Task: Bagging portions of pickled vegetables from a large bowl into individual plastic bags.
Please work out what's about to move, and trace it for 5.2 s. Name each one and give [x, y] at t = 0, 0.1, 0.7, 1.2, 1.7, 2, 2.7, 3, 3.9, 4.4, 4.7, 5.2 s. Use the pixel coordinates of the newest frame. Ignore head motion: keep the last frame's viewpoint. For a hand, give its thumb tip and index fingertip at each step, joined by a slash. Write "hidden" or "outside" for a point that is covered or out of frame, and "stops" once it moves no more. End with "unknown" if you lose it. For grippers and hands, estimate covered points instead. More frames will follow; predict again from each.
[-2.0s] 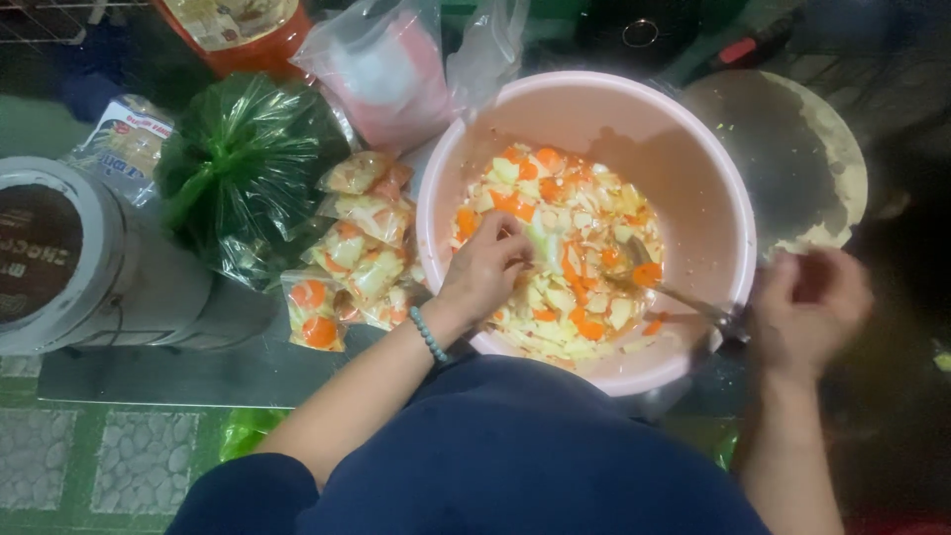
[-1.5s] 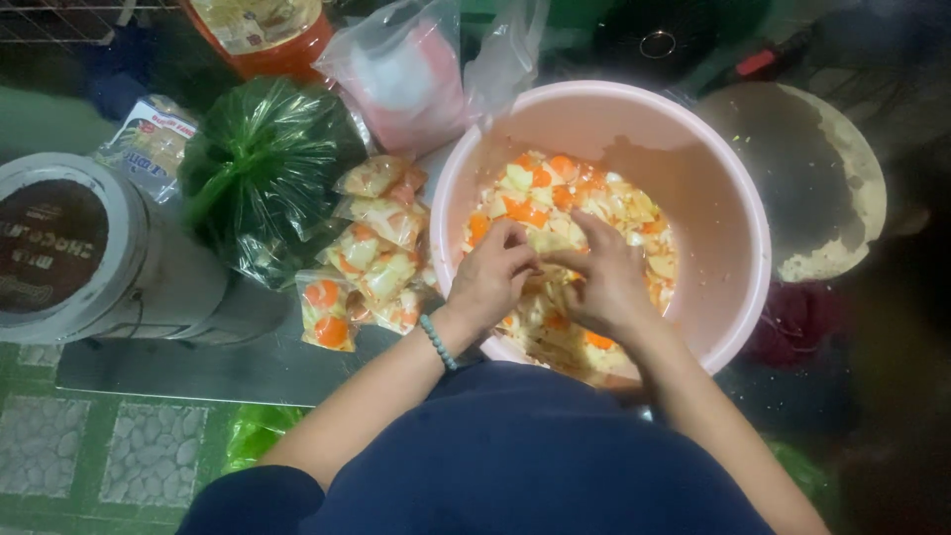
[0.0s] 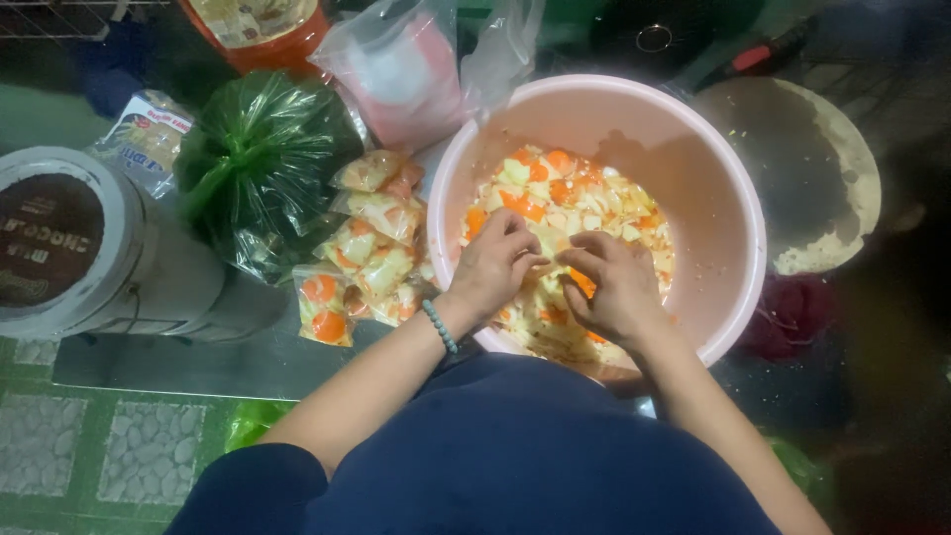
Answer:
small clear plastic bag: [550, 267] [550, 268] [546, 265] [554, 266] [547, 277] [548, 277] [552, 272] [558, 275] [558, 276] [564, 277] stops
left hand: [538, 260]/[532, 254] [537, 260]/[532, 254] [537, 253]/[539, 237] [560, 249]/[550, 237] [548, 269]/[542, 261] [543, 265]/[539, 260] [538, 254]/[540, 250] [540, 257]/[543, 251] [544, 261]/[547, 256] [543, 258]/[550, 251] [543, 259]/[550, 254] [560, 265]/[557, 256]
right hand: [569, 288]/[562, 259] [568, 286]/[561, 260] [561, 270]/[564, 261] [582, 265]/[580, 257] [568, 273]/[566, 266] [571, 269]/[571, 267] [571, 268]/[582, 244] [574, 269]/[584, 249] [578, 263]/[574, 240] [587, 277]/[578, 239] [589, 266]/[586, 248] [573, 265]/[585, 240]

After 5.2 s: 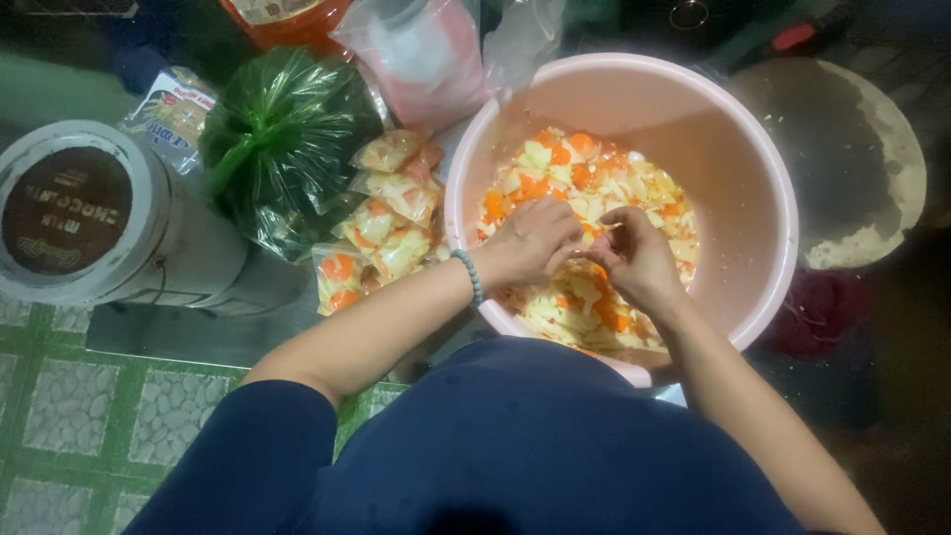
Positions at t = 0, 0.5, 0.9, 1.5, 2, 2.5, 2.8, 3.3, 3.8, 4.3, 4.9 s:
small clear plastic bag: [582, 266] [579, 274] [578, 268] [569, 269] [569, 253] [569, 248] [566, 267] [572, 272] [575, 280] stops
left hand: [576, 249]/[574, 239] [576, 256]/[572, 255] [563, 245]/[557, 242] [563, 250]/[561, 250] [559, 232]/[556, 234] [554, 211]/[548, 213] [579, 239]/[540, 240] [573, 247]/[571, 252] [574, 253]/[575, 253] stops
right hand: [590, 249]/[604, 224] [591, 263]/[605, 239] [596, 259]/[604, 239] [578, 254]/[588, 235] [585, 247]/[599, 229] [595, 254]/[615, 240] [577, 267]/[582, 254] [580, 252]/[573, 252] [582, 267]/[586, 248] [584, 269]/[590, 249] [591, 265]/[593, 248]

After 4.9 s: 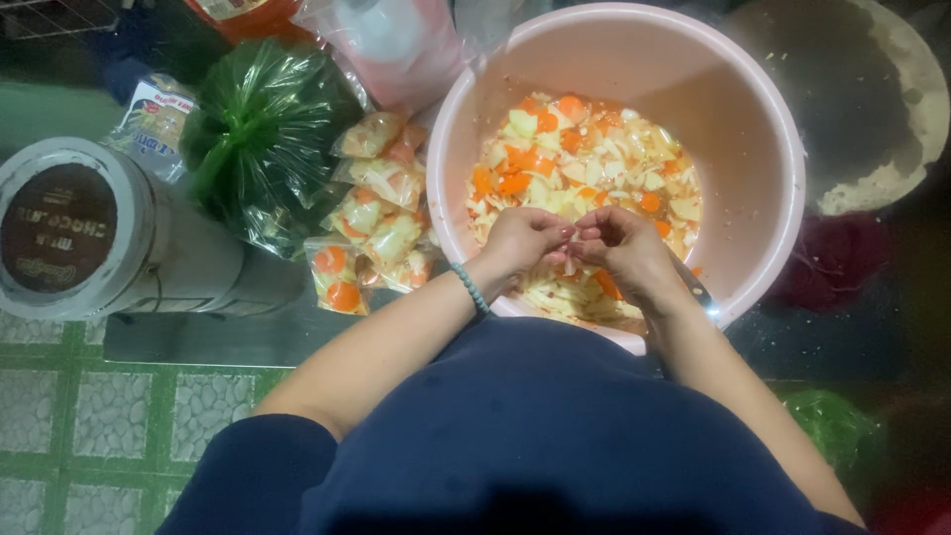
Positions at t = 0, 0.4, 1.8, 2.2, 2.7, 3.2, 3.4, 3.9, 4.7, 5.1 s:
right hand: [580, 246]/[581, 227] [580, 243]/[580, 228] [576, 241]/[585, 221] [577, 238]/[588, 219] [581, 226]/[593, 209] [579, 224]/[593, 204] [579, 226]/[597, 198] [576, 226]/[603, 193] [581, 232]/[606, 185] [592, 242]/[616, 187]

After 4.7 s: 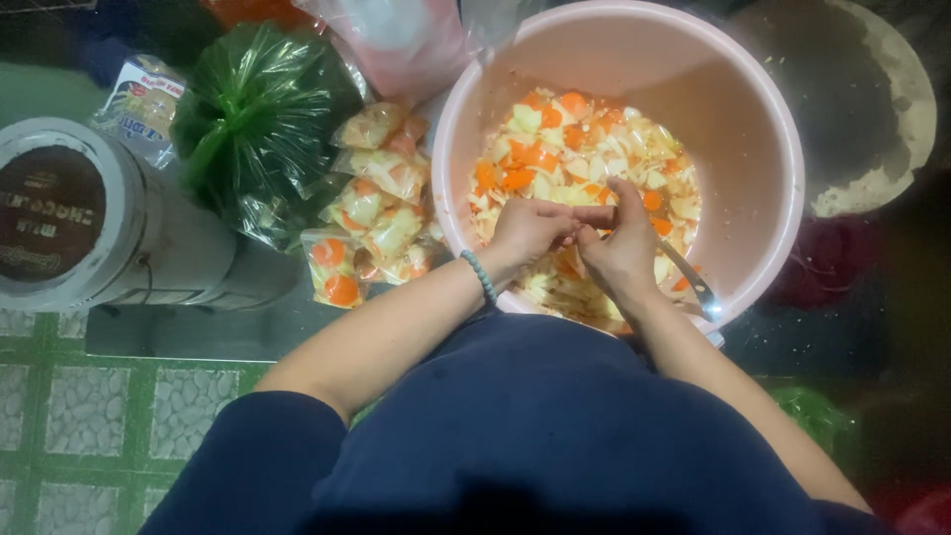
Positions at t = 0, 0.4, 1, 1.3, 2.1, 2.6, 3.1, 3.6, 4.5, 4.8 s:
small clear plastic bag: [572, 251] [580, 251] [576, 256] [577, 262] [587, 261] [584, 257] [584, 256] [571, 243] [576, 225] [586, 227]
left hand: [574, 226]/[581, 225] [570, 221]/[574, 227] [572, 220]/[572, 229] [571, 227]/[569, 238] [584, 236]/[594, 219] [578, 239]/[570, 235] [561, 230]/[542, 230] [566, 209]/[562, 217] [546, 184]/[547, 195] [573, 199]/[563, 201]
right hand: [585, 227]/[611, 180] [597, 237]/[622, 183] [594, 242]/[622, 186] [597, 253]/[626, 193] [596, 251]/[618, 211] [599, 243]/[613, 217] [621, 237]/[633, 221] [584, 210]/[586, 192] [612, 210]/[617, 196] [619, 211]/[625, 194]

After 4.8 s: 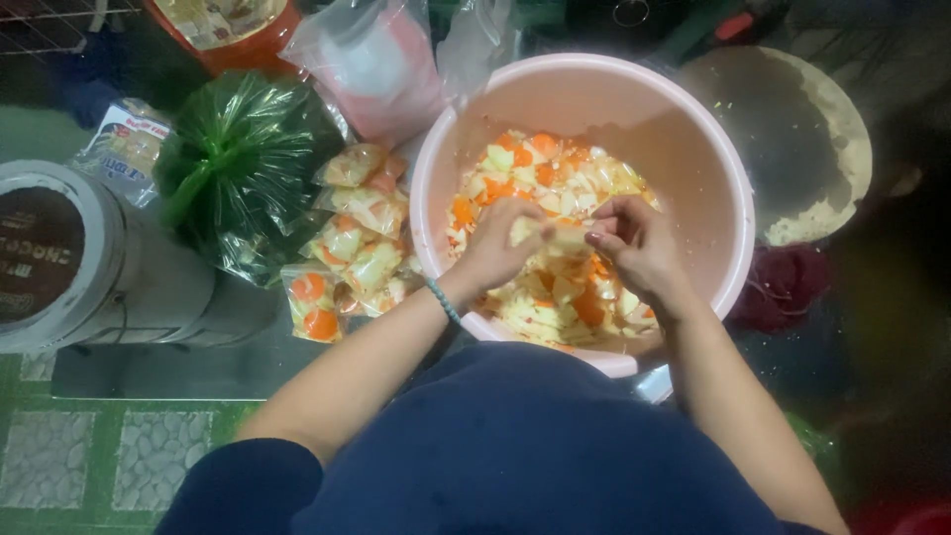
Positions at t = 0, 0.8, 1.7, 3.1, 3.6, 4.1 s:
small clear plastic bag: [559, 250] [562, 245] [555, 230] [615, 197] [568, 220] [547, 210]
left hand: [546, 224]/[536, 226] [532, 216]/[538, 206] [514, 195]/[520, 204] [520, 222]/[522, 216] [518, 219]/[520, 217] [499, 215]/[500, 207]
right hand: [589, 234]/[594, 218] [602, 231]/[604, 221] [594, 228]/[612, 185] [614, 211]/[636, 169] [576, 215]/[603, 179] [563, 186]/[572, 138]

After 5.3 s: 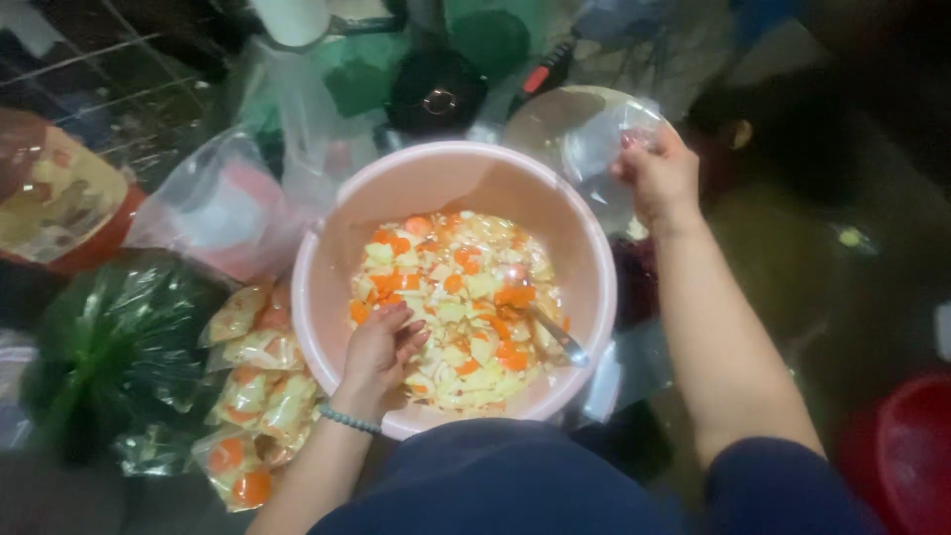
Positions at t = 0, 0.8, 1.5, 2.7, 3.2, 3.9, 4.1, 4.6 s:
small clear plastic bag: [605, 141] [610, 168] stops
maroon cloth: [636, 279] [746, 252] [744, 297] [661, 281] stops
small clear plastic bag: hidden hidden hidden [617, 321] [488, 269] [502, 277] [500, 277] [520, 261]
left hand: [404, 311]/[405, 305] [675, 219]/[663, 266] [720, 278]/[709, 275] [526, 311]/[531, 298] [473, 310]/[487, 297] [471, 316]/[484, 311] stops
right hand: [621, 145]/[621, 139] [785, 218]/[777, 201] [705, 266]/[721, 256] [626, 283]/[633, 278] [498, 319]/[493, 270] [497, 324]/[485, 298] [498, 322]/[487, 299] [485, 321]/[476, 296]

